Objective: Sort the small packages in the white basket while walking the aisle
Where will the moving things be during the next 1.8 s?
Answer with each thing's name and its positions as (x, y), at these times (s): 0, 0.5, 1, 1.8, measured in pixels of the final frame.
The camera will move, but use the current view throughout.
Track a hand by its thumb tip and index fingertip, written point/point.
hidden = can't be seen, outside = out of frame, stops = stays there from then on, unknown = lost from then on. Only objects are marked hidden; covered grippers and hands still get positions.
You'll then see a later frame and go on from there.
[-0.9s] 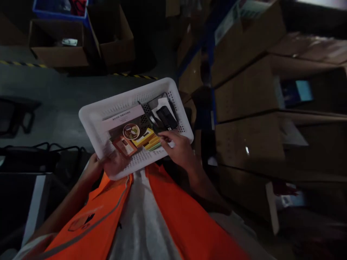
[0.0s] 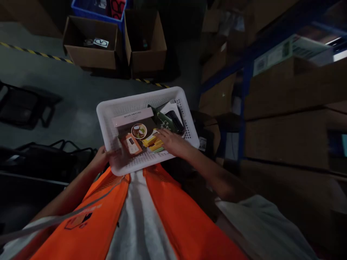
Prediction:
white plastic basket: (147, 130) (158, 142) (155, 181) (147, 132)
bunch of yellow and green packets: (155, 142) (160, 156) (155, 176) (149, 141)
left hand: (118, 152)/(120, 148) (118, 162)/(119, 159) (108, 187)/(114, 179) (135, 132)/(138, 129)
right hand: (164, 142)/(153, 135) (171, 162)/(156, 149) (158, 184)/(156, 166) (148, 143)/(152, 140)

